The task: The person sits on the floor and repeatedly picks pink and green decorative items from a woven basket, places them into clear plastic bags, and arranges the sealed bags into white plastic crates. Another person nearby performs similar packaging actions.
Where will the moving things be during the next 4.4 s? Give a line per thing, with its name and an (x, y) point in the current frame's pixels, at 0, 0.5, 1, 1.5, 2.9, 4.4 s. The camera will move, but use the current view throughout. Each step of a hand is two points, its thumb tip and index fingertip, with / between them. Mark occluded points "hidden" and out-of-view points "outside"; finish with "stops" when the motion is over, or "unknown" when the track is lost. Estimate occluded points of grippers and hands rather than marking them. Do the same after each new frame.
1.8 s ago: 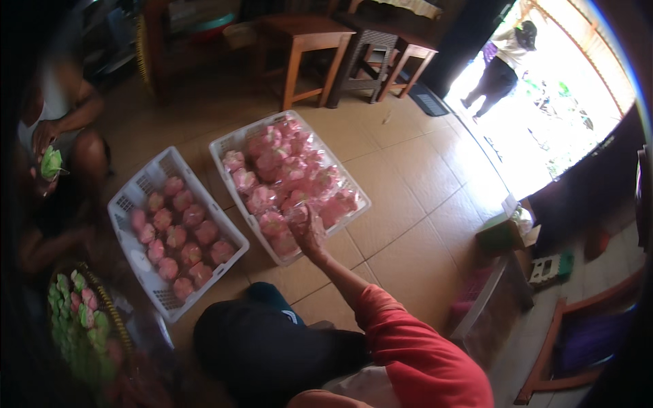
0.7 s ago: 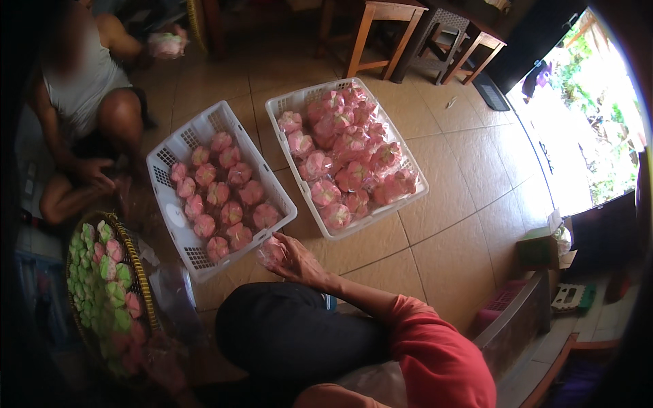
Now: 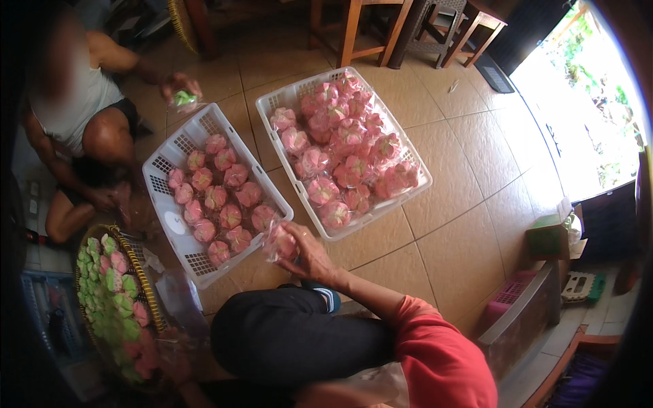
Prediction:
wrapped pink cake: (282, 243) (363, 197) (306, 185) (250, 212) (201, 291) (176, 337)
clear plastic bag: (178, 352) (178, 352) (190, 343) (188, 344) (199, 335) (199, 367)
left hand: (177, 345)/(165, 333) (164, 347)/(160, 334) (173, 339)/(176, 331) (153, 344)/(166, 332) (200, 317)/(209, 309) (167, 357)/(180, 333)
right hand: (279, 261)/(285, 223) (352, 207)/(378, 184) (294, 202)/(319, 167) (247, 226)/(256, 193) (216, 307)/(194, 273) (339, 123)/(335, 98)

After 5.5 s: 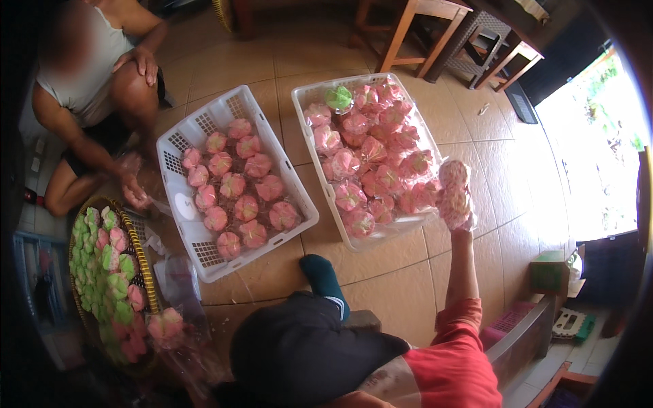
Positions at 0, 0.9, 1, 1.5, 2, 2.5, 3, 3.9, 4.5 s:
wrapped pink cake: (454, 182) hidden hidden hidden hidden (389, 273) (355, 288) (382, 271) (434, 238)
right hand: (452, 195)/(454, 183) (389, 205)/(401, 194) (394, 200)/(405, 193) (398, 212)/(400, 197) (395, 186)/(406, 183) (394, 240)/(369, 257) (352, 260)/(332, 276) (383, 241)/(356, 253) (448, 213)/(424, 203)

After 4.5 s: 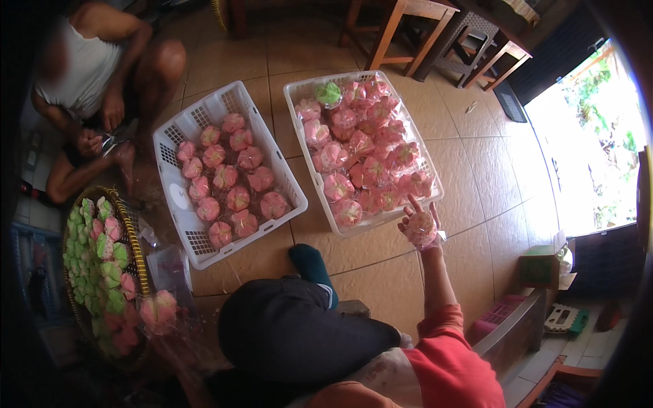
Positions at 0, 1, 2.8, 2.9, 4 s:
wrapped pink cake: (420, 227) (416, 229) (380, 236) (382, 235) (417, 220)
right hand: (434, 203)/(410, 193) (430, 205)/(410, 194) (389, 202)/(359, 204) (391, 201)/(361, 202) (430, 195)/(407, 185)

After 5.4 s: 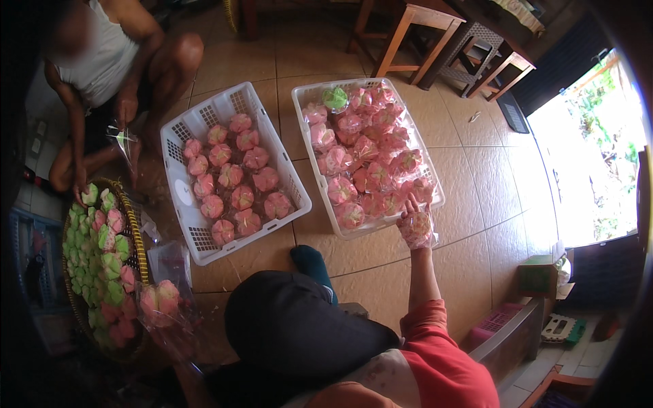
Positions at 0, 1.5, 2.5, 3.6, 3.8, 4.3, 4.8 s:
wrapped pink cake: hidden (161, 304) (205, 287) (252, 194) (262, 198) (283, 198) (266, 176)
wrapped pink cake: (417, 227) (414, 223) (252, 261) (280, 206) (287, 205) (302, 201) (278, 203)
clear plastic bag: hidden (181, 339) (214, 327) (211, 324) (208, 323) (207, 327) (206, 328)
right hand: (427, 205)/(409, 193) (427, 198)/(403, 191) (218, 257)/(208, 235) (254, 211)/(248, 181) (266, 211)/(260, 187) (284, 207)/(285, 187) (249, 169)/(264, 161)

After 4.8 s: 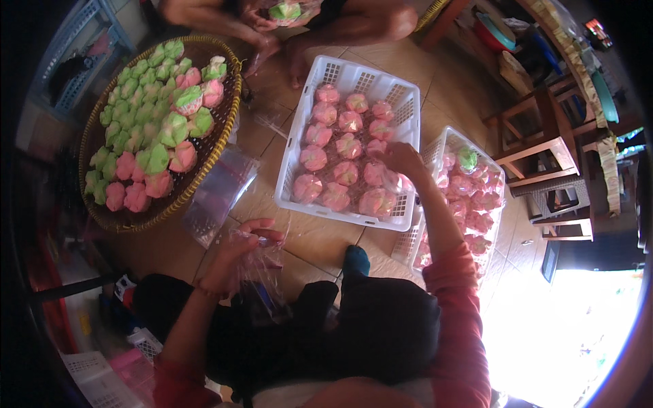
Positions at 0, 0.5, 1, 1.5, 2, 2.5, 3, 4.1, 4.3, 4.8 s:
small wrapped pink cake: hidden hidden (495, 181) (495, 181) (495, 181) (491, 169) (391, 132) (380, 147) stops
clear plastic bag: (261, 275) (261, 268) (245, 262) (235, 264) (202, 256) (216, 261) (231, 260) (157, 258) (125, 243) (128, 224)
left hand: (253, 235)/(272, 222) (247, 237)/(267, 223) (232, 234)/(254, 219) (218, 220)/(240, 214) (183, 223)/(205, 221) (198, 223)/(222, 222) (208, 219)/(230, 214) (114, 231)/(147, 207) (98, 216)/(117, 192) (122, 213)/(122, 183)
right hand: (375, 157)/(388, 160) (365, 167)/(378, 156) (388, 196)/(400, 185) (458, 240)/(457, 237) (471, 177)/(477, 160) (485, 172)/(498, 163) (388, 142)/(398, 120) (338, 264)/(337, 261) (334, 261)/(334, 258) (335, 255)/(334, 252)

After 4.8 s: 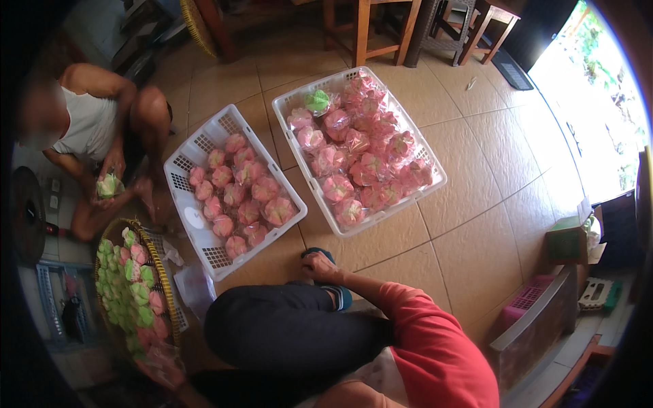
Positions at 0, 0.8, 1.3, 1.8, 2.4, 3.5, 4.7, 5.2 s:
clear plastic bag: (161, 362) (157, 363) (160, 383) (160, 384) (157, 368) (159, 363) (158, 363) (157, 373)
left hand: (152, 358)/(141, 344) (140, 366)/(141, 353) (148, 386)/(146, 371) (150, 390)/(147, 372) (142, 370)/(141, 355) (144, 371)/(143, 357) (142, 370)/(140, 358) (148, 383)/(142, 366)
right hand: (304, 269)/(303, 267) (303, 268)/(303, 265) (305, 268)/(305, 263) (307, 267)/(308, 262) (306, 266)/(307, 262) (308, 271)/(305, 268) (368, 194)/(378, 173) (245, 252)/(242, 236)

